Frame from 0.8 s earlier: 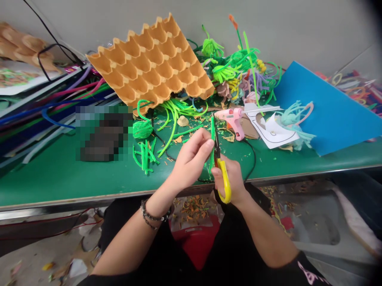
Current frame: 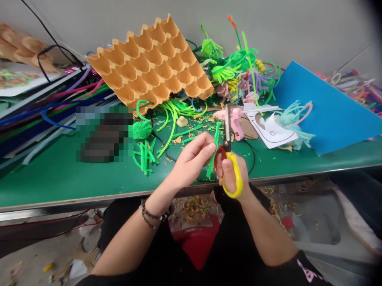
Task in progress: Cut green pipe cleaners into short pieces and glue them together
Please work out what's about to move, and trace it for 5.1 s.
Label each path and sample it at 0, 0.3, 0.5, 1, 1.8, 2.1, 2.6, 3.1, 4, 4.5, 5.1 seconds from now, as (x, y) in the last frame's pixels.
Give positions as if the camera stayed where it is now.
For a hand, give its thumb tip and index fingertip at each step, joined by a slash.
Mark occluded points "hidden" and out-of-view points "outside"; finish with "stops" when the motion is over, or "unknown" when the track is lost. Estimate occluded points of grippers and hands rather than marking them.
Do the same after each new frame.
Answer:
scissors with yellow and red handles: (228, 151) (249, 142) (250, 143) (247, 144) (214, 159) (214, 160) (215, 159) (214, 160) (216, 161) (216, 160) (222, 156)
short green pipe cleaner piece: (214, 149) (219, 160) (219, 162) (224, 153) (209, 143) (209, 143) (210, 143) (207, 143) (209, 145) (206, 142) (210, 147)
left hand: (220, 144)/(208, 154) (224, 154)/(215, 161) (225, 158)/(219, 164) (225, 157)/(222, 168) (209, 144)/(200, 163) (210, 145)/(199, 164) (211, 147)/(202, 164) (209, 145)/(196, 163) (211, 147)/(199, 166) (208, 146)/(194, 165) (210, 148)/(195, 167)
right hand: (221, 159)/(220, 169) (231, 147)/(226, 152) (226, 151)/(223, 153) (229, 146)/(229, 159) (205, 184)/(203, 166) (207, 186)/(204, 169) (208, 186)/(206, 168) (208, 182)/(210, 175) (222, 192)/(211, 177) (215, 185)/(212, 178) (216, 173)/(216, 175)

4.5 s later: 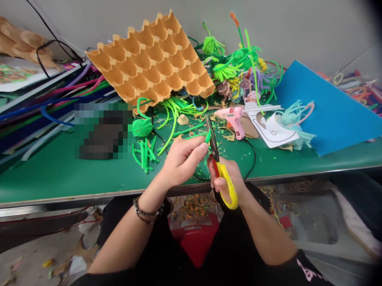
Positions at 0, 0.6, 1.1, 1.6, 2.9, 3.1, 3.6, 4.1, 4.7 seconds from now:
scissors with yellow and red handles: (217, 159) (223, 155) (231, 148) (217, 157) (214, 161) (213, 160) (225, 149) (221, 159) (231, 152)
left hand: (209, 144)/(196, 164) (212, 147)/(196, 166) (210, 140)/(212, 151) (211, 142)/(208, 158) (208, 143)/(201, 158) (207, 141)/(200, 158) (209, 142)/(204, 161) (213, 150)/(204, 168) (212, 151)/(202, 167)
right hand: (217, 184)/(213, 176) (218, 172)/(217, 174) (224, 159)/(219, 164) (209, 178)/(204, 159) (205, 184)/(209, 170) (206, 179)/(212, 174) (220, 166)/(216, 166) (221, 183)/(216, 171) (223, 161)/(226, 170)

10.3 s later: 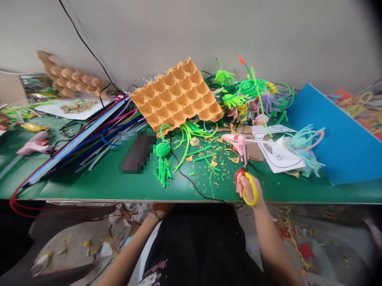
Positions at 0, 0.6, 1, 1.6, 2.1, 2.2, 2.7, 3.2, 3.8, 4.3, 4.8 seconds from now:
scissors with yellow and red handles: (245, 170) (244, 167) (224, 138) (210, 149) (210, 152) (210, 152) (209, 153) (208, 152) (210, 149) (213, 147) (216, 145)
short green pipe cleaner piece: (200, 151) (199, 142) (198, 135) (202, 144) (201, 147) (201, 147) (202, 148) (201, 149) (202, 148) (205, 148) (205, 138)
right hand: (241, 175)/(240, 185) (240, 175)/(235, 178) (220, 146)/(219, 151) (203, 159)/(206, 156) (201, 162)/(207, 157) (201, 162)/(208, 157) (200, 163)/(209, 159) (201, 158)/(211, 161) (204, 158)/(208, 160) (208, 152)/(213, 160) (209, 151)/(212, 156)

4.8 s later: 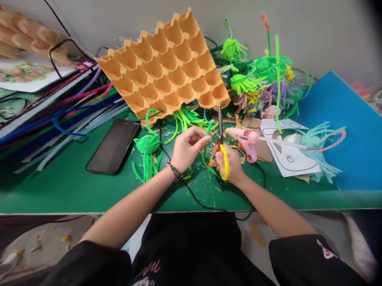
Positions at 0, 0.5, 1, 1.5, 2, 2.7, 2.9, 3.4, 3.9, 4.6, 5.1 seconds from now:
scissors with yellow and red handles: (221, 143) (221, 143) (215, 150) (217, 150) (216, 151) (219, 147) (218, 148) stops
short green pipe cleaner piece: (208, 133) (202, 136) (209, 134) (214, 139) (213, 141) (212, 134) (210, 131) (210, 135) (211, 138) stops
left hand: (214, 138)/(207, 139) (205, 129)/(209, 135) (210, 131)/(203, 148) (212, 137)/(210, 158) (213, 138)/(210, 157) (210, 136)/(213, 146) (207, 133)/(211, 145) (211, 138)/(209, 152) (211, 138)/(209, 154) stops
right hand: (213, 152)/(214, 157) (213, 151)/(214, 156) (206, 162)/(206, 154) (204, 165)/(207, 157) (208, 164)/(210, 156) (213, 157)/(211, 158) (210, 164)/(206, 151) (203, 166)/(208, 154) (213, 168)/(208, 157) (217, 168)/(208, 157) (214, 165)/(208, 159)

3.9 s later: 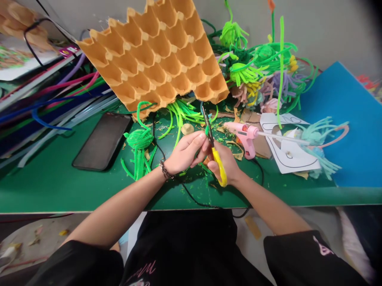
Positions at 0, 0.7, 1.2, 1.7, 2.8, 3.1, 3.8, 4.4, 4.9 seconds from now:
scissors with yellow and red handles: (213, 146) (214, 145) (214, 146) (215, 144) (220, 143) (225, 138) stops
short green pipe cleaner piece: (207, 133) (208, 134) (208, 132) (210, 134) (212, 137) (210, 125) hidden hidden hidden
left hand: (206, 133)/(205, 150) (207, 134)/(205, 152) (207, 134)/(206, 152) (208, 134)/(205, 152) (211, 136)/(203, 157) (208, 125)/(208, 144) (182, 147)/(177, 149) (193, 141)/(194, 141) (193, 140)/(192, 141)
right hand: (208, 165)/(204, 153) (212, 165)/(204, 154) (209, 162)/(204, 155) (212, 160)/(206, 155) (214, 157)/(215, 156) (216, 153)/(216, 152) (214, 147)/(216, 150) (215, 145)/(218, 150) (216, 145)/(217, 150)

